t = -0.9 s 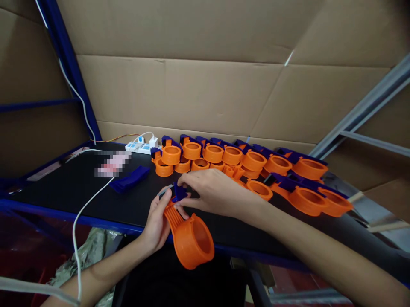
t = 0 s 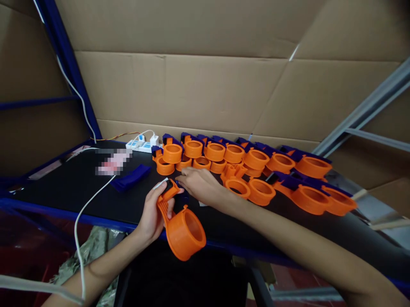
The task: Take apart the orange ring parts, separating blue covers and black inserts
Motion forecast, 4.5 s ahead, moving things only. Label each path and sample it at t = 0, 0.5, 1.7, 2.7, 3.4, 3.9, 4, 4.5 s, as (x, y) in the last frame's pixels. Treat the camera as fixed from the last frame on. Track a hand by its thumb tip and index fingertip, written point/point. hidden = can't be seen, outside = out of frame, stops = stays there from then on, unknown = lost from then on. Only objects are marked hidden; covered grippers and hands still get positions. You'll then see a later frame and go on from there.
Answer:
orange ring dispenser body: (183, 229) (184, 248) (185, 247) (186, 242) (311, 204) (286, 195) stops
orange ring dispenser body: (309, 200) (309, 200) (309, 200) (309, 200) (309, 199) (309, 199) (311, 198) (317, 195)
thin metal blade: (160, 184) (176, 193) (202, 203) (207, 204) stops
black insert: hidden (176, 198) (181, 197) (199, 185) stops
left hand: (167, 182)/(173, 188) (188, 197)/(188, 196) (188, 195)/(187, 193) (181, 190)/(184, 190) (184, 193)/(189, 192) (185, 196)/(190, 195) (186, 197)/(191, 197) (188, 198)/(193, 200)
right hand: (182, 181)/(180, 182) (185, 192)/(184, 193) (208, 200)/(203, 199) (202, 198)/(195, 189) (302, 204)/(299, 184) (298, 189)/(303, 176) unknown

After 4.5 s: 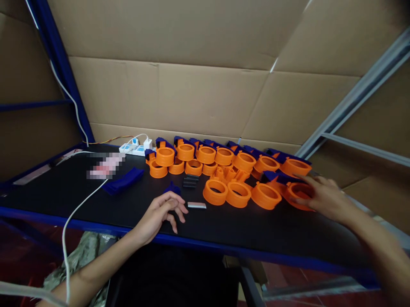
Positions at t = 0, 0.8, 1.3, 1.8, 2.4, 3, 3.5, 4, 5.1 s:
orange ring dispenser body: (299, 195) (192, 245) (180, 226) (186, 233) (185, 232) (184, 225) (184, 229) (164, 253) (161, 222)
long blue cover: (295, 180) (193, 214) (191, 215) (195, 216) (186, 206) (181, 200) (193, 184) (127, 173) (124, 179)
small blue clip: (281, 178) (173, 199) (164, 187) (174, 192) (174, 190) (170, 187) (169, 190) (160, 205) (151, 181)
orange ring dispenser body: (215, 191) (215, 191) (220, 190) (224, 189) (219, 191) stops
left hand: (179, 200)/(184, 201) (172, 202)/(182, 199) (164, 190)/(182, 194) (175, 197)/(180, 196) (173, 192)/(180, 193) (169, 189)/(178, 190) (166, 192)/(177, 191) (153, 204)/(174, 204) (150, 183)/(169, 185)
right hand: (292, 188)/(294, 176) (185, 229)/(186, 202) (224, 197)/(223, 195) (208, 201)/(201, 187) (192, 204)/(181, 193) (189, 200)/(178, 191) (193, 158)/(187, 151) (135, 151)/(136, 156) (158, 194)/(163, 180)

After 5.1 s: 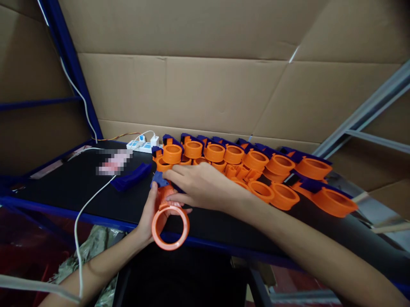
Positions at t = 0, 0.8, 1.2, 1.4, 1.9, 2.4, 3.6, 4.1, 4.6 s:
orange ring dispenser body: (170, 222) (175, 233) (171, 231) (173, 232) (172, 234) (176, 241) (178, 238) (174, 235) (199, 236)
small blue clip: (160, 179) (171, 183) (199, 146) (179, 177) (182, 188) stops
thin metal blade: hidden hidden (154, 183) (157, 183) (165, 183) (198, 196) (206, 205) stops
black insert: hidden hidden (161, 185) (164, 186) (169, 188) (175, 193) (191, 189) (198, 192) (198, 192)
left hand: (158, 181)/(177, 184) (165, 180)/(164, 190) (162, 180)/(163, 188) (163, 180)/(168, 189) (170, 188)/(173, 191) (178, 192)/(179, 189) (176, 186)/(178, 189) (165, 186)/(172, 184) (169, 186)/(180, 182)
right hand: (167, 192)/(171, 179) (178, 190)/(176, 183) (195, 161)/(199, 162) (185, 173)/(189, 174) (189, 178)/(176, 175) (207, 193)/(205, 195) (198, 194)/(194, 186) (200, 204)/(192, 189) (214, 265)/(209, 216)

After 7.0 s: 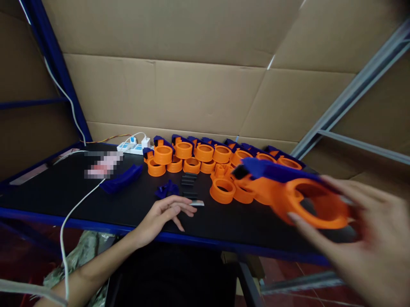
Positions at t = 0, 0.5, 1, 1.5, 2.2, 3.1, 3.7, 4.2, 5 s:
orange ring dispenser body: (307, 201) (185, 254) (188, 249) (191, 241) (187, 240) (158, 266) (160, 266) (169, 241) (167, 237)
long blue cover: (291, 173) (199, 238) hidden hidden (200, 197) (121, 173) stops
small blue clip: (255, 167) (176, 204) (182, 202) (179, 196) (169, 193) (161, 218) (164, 215) (167, 195) (182, 166)
thin metal blade: hidden hidden hidden hidden hidden (168, 203) (170, 200) (161, 194) (148, 185)
left hand: (180, 206)/(192, 202) (174, 205)/(186, 201) (179, 205)/(185, 200) (178, 201)/(183, 198) (165, 197)/(178, 187) (154, 212)/(186, 214) (156, 207)/(185, 212) (160, 187)/(172, 199) (151, 187)/(156, 193)
right hand: (293, 206)/(324, 174) (193, 230)/(190, 205) (205, 218)/(191, 203) (200, 208)/(190, 194) (202, 177)/(197, 169) (123, 162)/(129, 162) (138, 154)/(142, 152) (164, 203)/(168, 184) (186, 169)/(180, 163)

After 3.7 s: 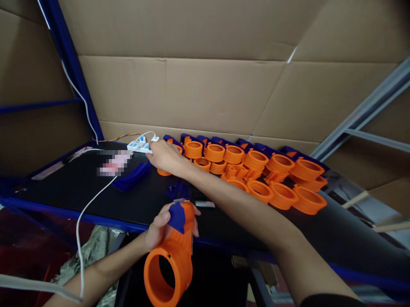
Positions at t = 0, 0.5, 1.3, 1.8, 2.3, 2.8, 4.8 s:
orange ring dispenser body: (170, 266) (179, 242) (176, 236) (172, 232) (172, 238) (172, 241) (340, 207)
small blue clip: (177, 217) (179, 196) (194, 166) (184, 187) stops
thin metal blade: (181, 201) (172, 194) (159, 185) (160, 183) (196, 188) (201, 203) (205, 205)
black insert: hidden hidden (166, 188) (165, 186) (175, 191) (177, 193) (200, 198)
left hand: (168, 208)/(196, 214) (170, 187)/(183, 200) (161, 187)/(166, 193) (164, 186)/(170, 191) (177, 190)/(180, 190) (180, 191)/(182, 189) (182, 198)/(190, 204)
right hand: (148, 153)/(151, 151) (176, 204)/(179, 185) (198, 169)/(191, 163) (189, 182)/(177, 177) (201, 187)/(202, 190) (207, 200)/(202, 199) (357, 197)/(361, 198)

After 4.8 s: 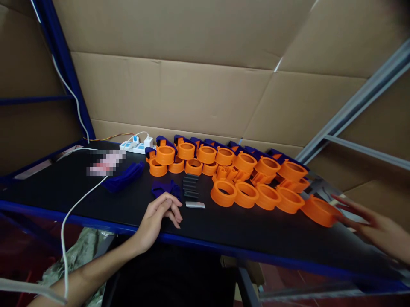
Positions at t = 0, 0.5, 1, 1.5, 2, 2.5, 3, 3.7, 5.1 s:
orange ring dispenser body: (292, 171) (260, 189) (225, 209) (184, 231) (185, 242) (184, 236) (178, 280) (181, 276) (173, 249)
long blue cover: (295, 162) (265, 176) (230, 191) (190, 209) (184, 202) (179, 197) (175, 192) (142, 195) (133, 189)
left hand: (171, 197)/(180, 204) (174, 201)/(181, 209) (173, 202)/(184, 202) (167, 196)/(174, 191) (176, 200)/(177, 199) (167, 196)/(174, 197) (163, 250)/(181, 224) (172, 243)/(187, 227) (160, 191)/(163, 188)

